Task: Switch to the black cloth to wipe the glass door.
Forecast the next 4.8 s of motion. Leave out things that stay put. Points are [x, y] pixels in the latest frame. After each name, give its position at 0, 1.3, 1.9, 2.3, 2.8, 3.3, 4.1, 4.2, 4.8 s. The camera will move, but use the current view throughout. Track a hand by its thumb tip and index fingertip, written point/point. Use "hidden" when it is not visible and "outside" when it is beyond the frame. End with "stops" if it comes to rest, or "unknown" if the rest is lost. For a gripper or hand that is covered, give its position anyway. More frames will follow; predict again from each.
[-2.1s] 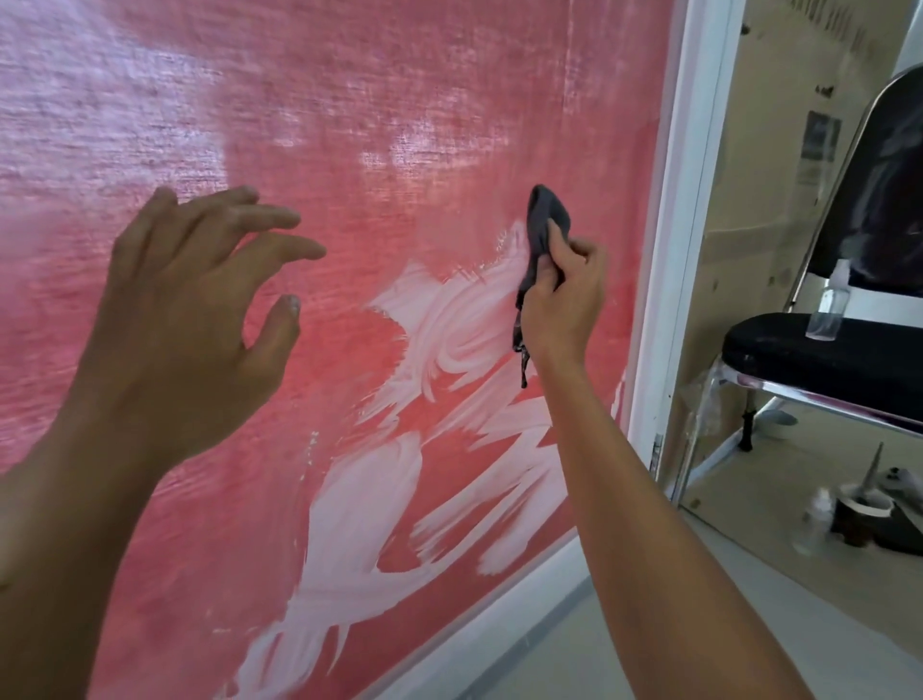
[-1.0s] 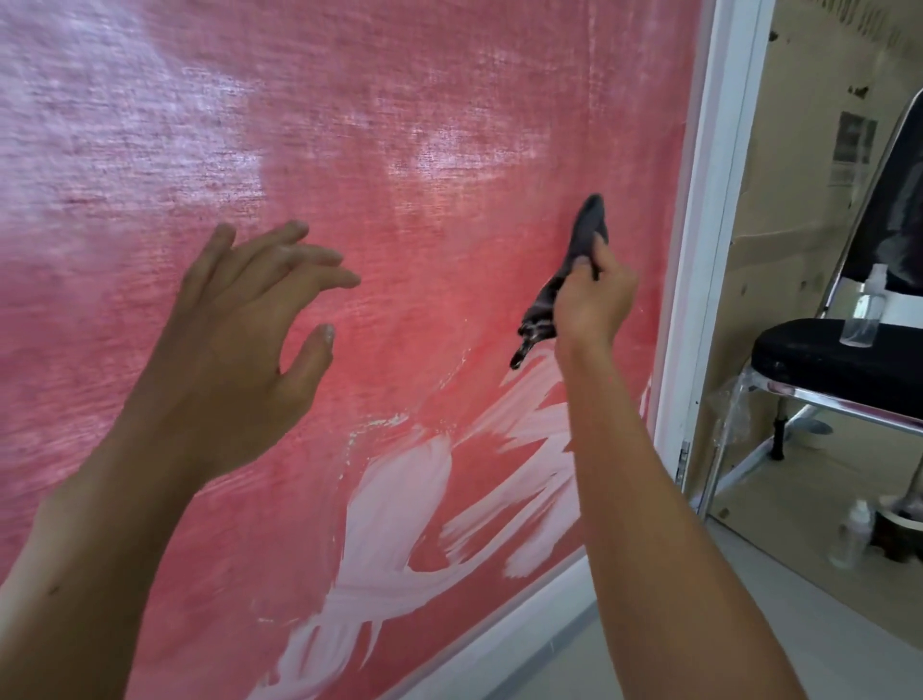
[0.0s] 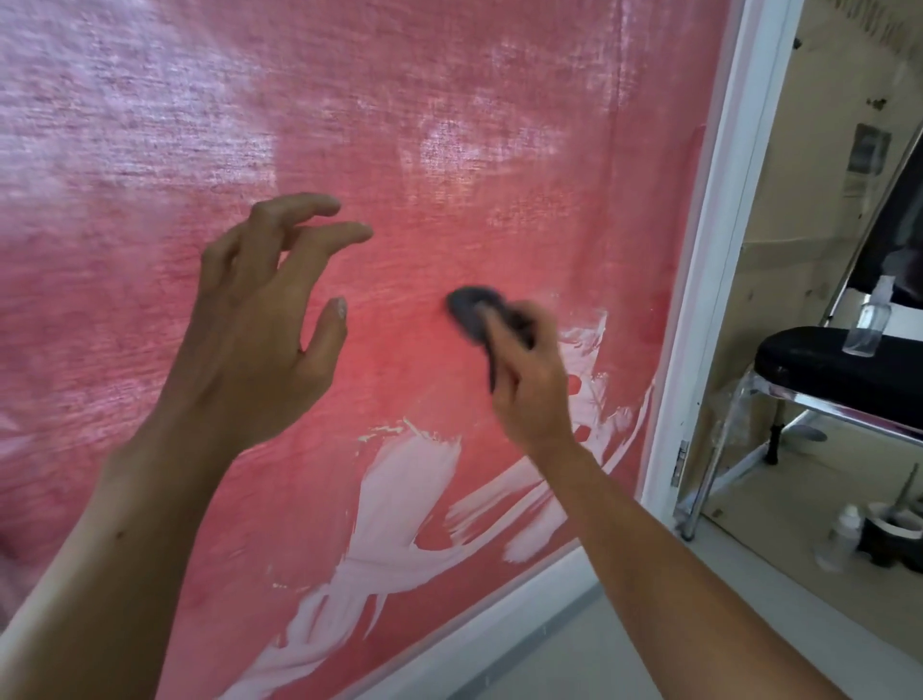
black cloth: [480, 315] [424, 358] [306, 425] [333, 575] [602, 387] [614, 376] [538, 350] [501, 385] [579, 371]
left hand: [335, 306]/[358, 231] [309, 323]/[347, 256] [291, 305]/[331, 252] [299, 298]/[340, 242] [394, 349]/[432, 345] [379, 332]/[411, 325] [377, 333]/[410, 323] stops
right hand: [497, 340]/[482, 303] [444, 385]/[427, 343] [339, 443]/[288, 417] [368, 563]/[332, 578] [615, 382]/[614, 367] [625, 360]/[634, 331] [546, 373]/[543, 334] [511, 405]/[505, 366] [593, 352]/[583, 336]

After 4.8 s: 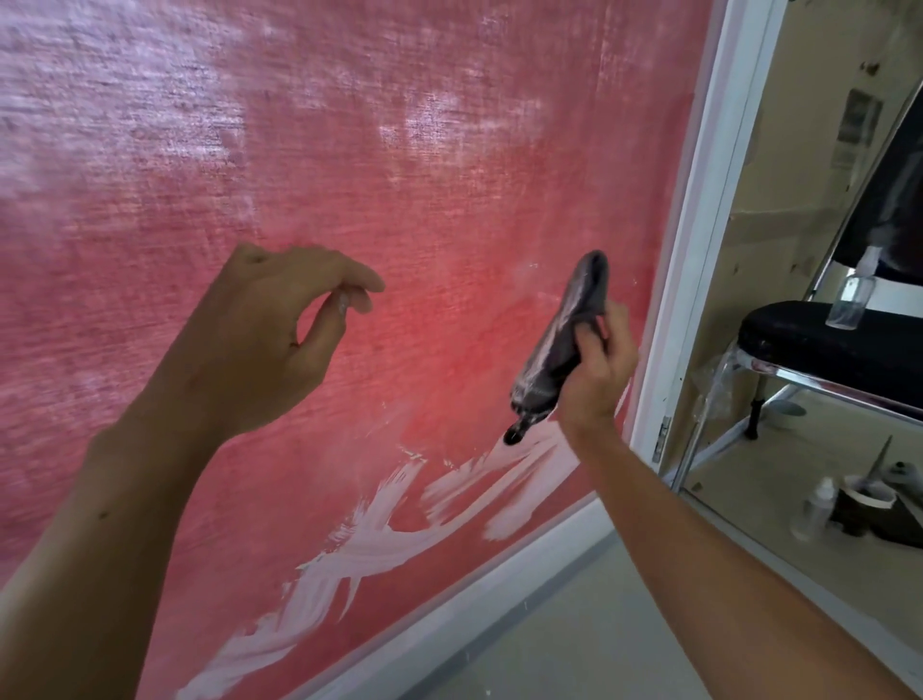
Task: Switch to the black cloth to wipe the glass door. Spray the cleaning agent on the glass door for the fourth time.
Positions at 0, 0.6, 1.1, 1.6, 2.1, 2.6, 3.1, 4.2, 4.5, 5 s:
black cloth: [560, 343] [462, 326] [348, 478] [335, 509] [430, 533] [559, 381] [769, 396] outside outside outside
small clear spray bottle: [854, 292] [854, 292] [854, 292] [854, 292] [854, 292] [854, 292] [854, 292] [854, 292] [856, 291] [839, 275]
left hand: [340, 299]/[377, 284] [334, 308]/[374, 297] [292, 268]/[340, 249] [245, 280]/[298, 260] [325, 288]/[369, 276] [472, 322]/[489, 337] [713, 346]/[732, 358] [869, 383]/[869, 342] [865, 390]/[871, 343] [806, 341]/[811, 338]
right hand: [574, 324]/[564, 307] [474, 345]/[459, 310] [370, 489]/[344, 469] [355, 530]/[333, 507] [412, 491]/[397, 471] [582, 341]/[546, 311] [842, 342]/[796, 354] outside [872, 271]/[884, 261] [845, 262]/[827, 251]

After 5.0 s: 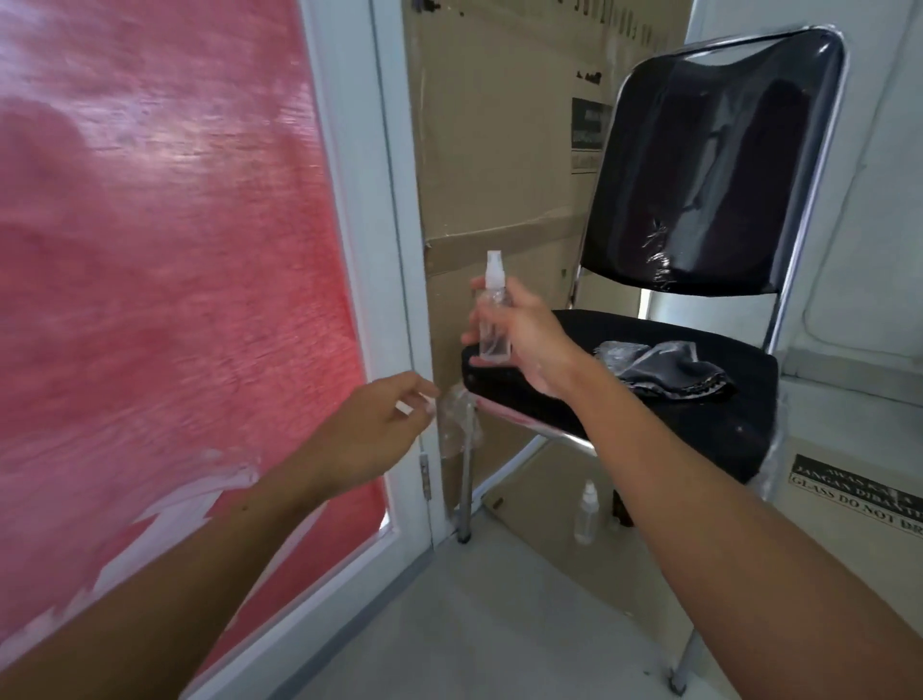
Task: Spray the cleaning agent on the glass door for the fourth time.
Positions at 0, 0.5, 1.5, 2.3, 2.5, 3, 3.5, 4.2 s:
small clear spray bottle: [495, 310] [320, 546] [304, 569] [338, 539] [327, 581] [248, 626] [195, 605] outside
left hand: [431, 400]/[445, 393] [167, 664]/[197, 654] outside/[44, 601] [13, 635]/[49, 616] [0, 641]/[42, 616] outside outside outside
right hand: [480, 302]/[467, 289] [299, 474]/[291, 562] [285, 511]/[273, 585] [330, 484]/[312, 554] [301, 534]/[298, 596] [197, 585]/[206, 655] [123, 570]/[152, 636] outside

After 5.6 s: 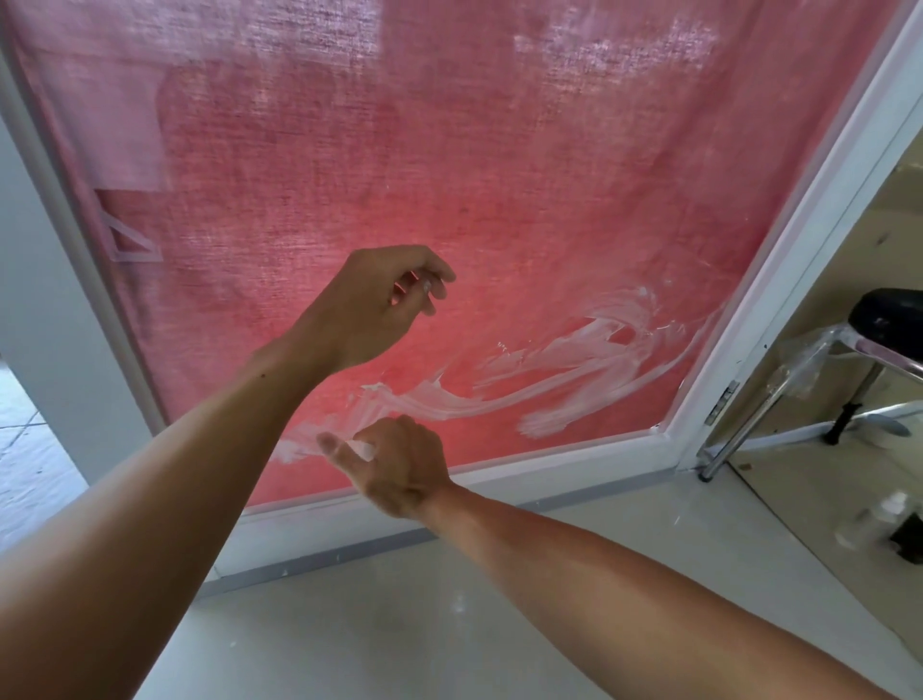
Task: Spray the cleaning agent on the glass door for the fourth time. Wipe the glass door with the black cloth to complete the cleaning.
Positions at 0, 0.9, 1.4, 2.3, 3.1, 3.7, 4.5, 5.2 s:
black cloth: outside outside outside outside outside outside [729, 283] [696, 269]
small clear spray bottle: [366, 453] [647, 224] [736, 271] outside outside stops
left hand: [416, 283]/[446, 282] [497, 251]/[533, 251] [535, 254]/[574, 254] [849, 318]/[894, 325] outside outside [678, 212]/[669, 226] [538, 197]/[555, 173]
right hand: [326, 430]/[382, 469] [680, 150]/[629, 228] [785, 202]/[740, 248] outside outside outside [799, 221]/[744, 234] [692, 252]/[710, 232]

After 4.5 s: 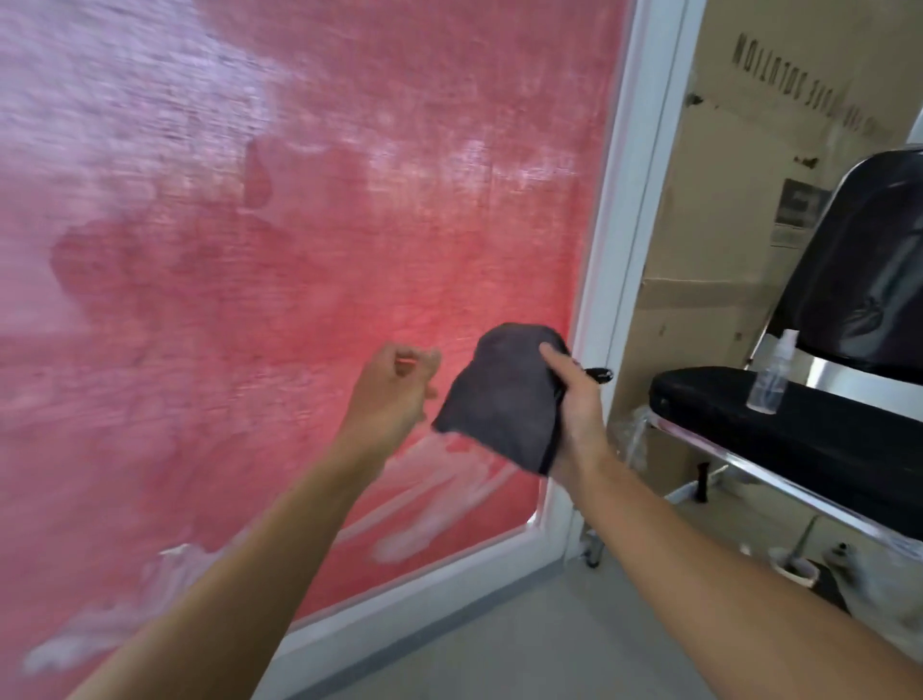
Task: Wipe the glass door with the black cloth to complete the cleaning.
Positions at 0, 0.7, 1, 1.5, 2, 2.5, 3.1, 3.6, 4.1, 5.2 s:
black cloth: [508, 397] [482, 381] [492, 373] [500, 464] [479, 416] [404, 409] [488, 428] [285, 441] [370, 413] [220, 420]
left hand: [436, 348]/[432, 361] [298, 353]/[311, 331] [307, 353]/[322, 339] [320, 355]/[335, 343] [345, 383]/[342, 328] [342, 367]/[336, 325] [312, 382]/[317, 344] [241, 408]/[257, 360] [200, 410]/[218, 361] [69, 390]/[80, 345]
right hand: [529, 348]/[507, 356] [492, 367]/[505, 348] [526, 391]/[536, 336] [519, 462]/[545, 448] [497, 409]/[519, 405] [399, 426]/[404, 387] [517, 415]/[544, 418] [269, 449]/[286, 406] [416, 398]/[456, 377] [271, 422]/[273, 363]

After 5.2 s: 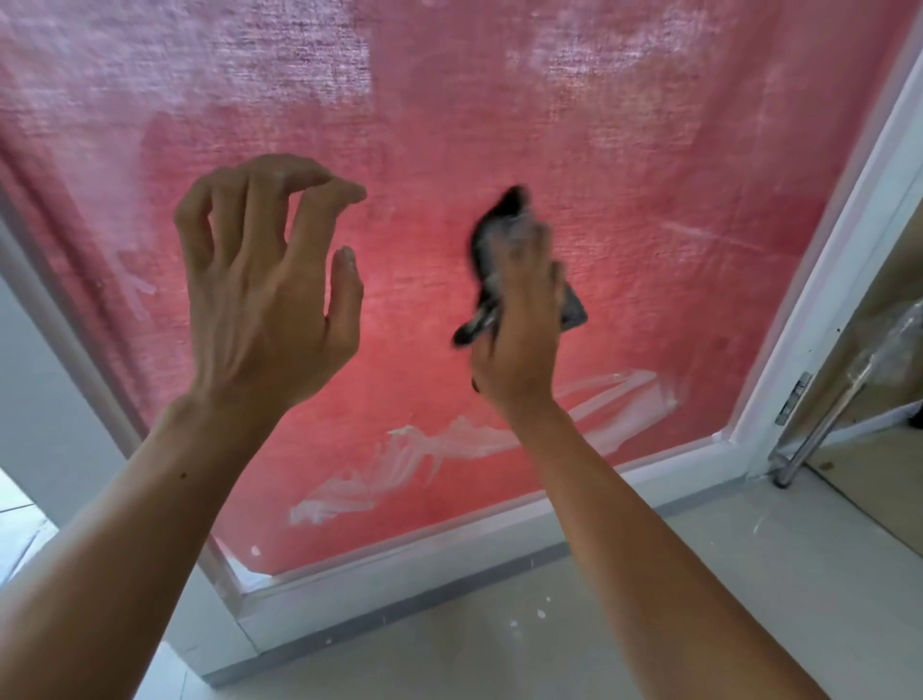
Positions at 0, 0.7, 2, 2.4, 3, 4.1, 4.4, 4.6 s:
black cloth: [508, 274] [346, 401] [290, 522] hidden hidden hidden [572, 376] [486, 395]
left hand: [326, 243]/[332, 188] [327, 185]/[311, 127] [359, 248]/[358, 211] unknown
right hand: [495, 299]/[503, 225] [335, 412]/[273, 402] [231, 534]/[210, 508] unknown

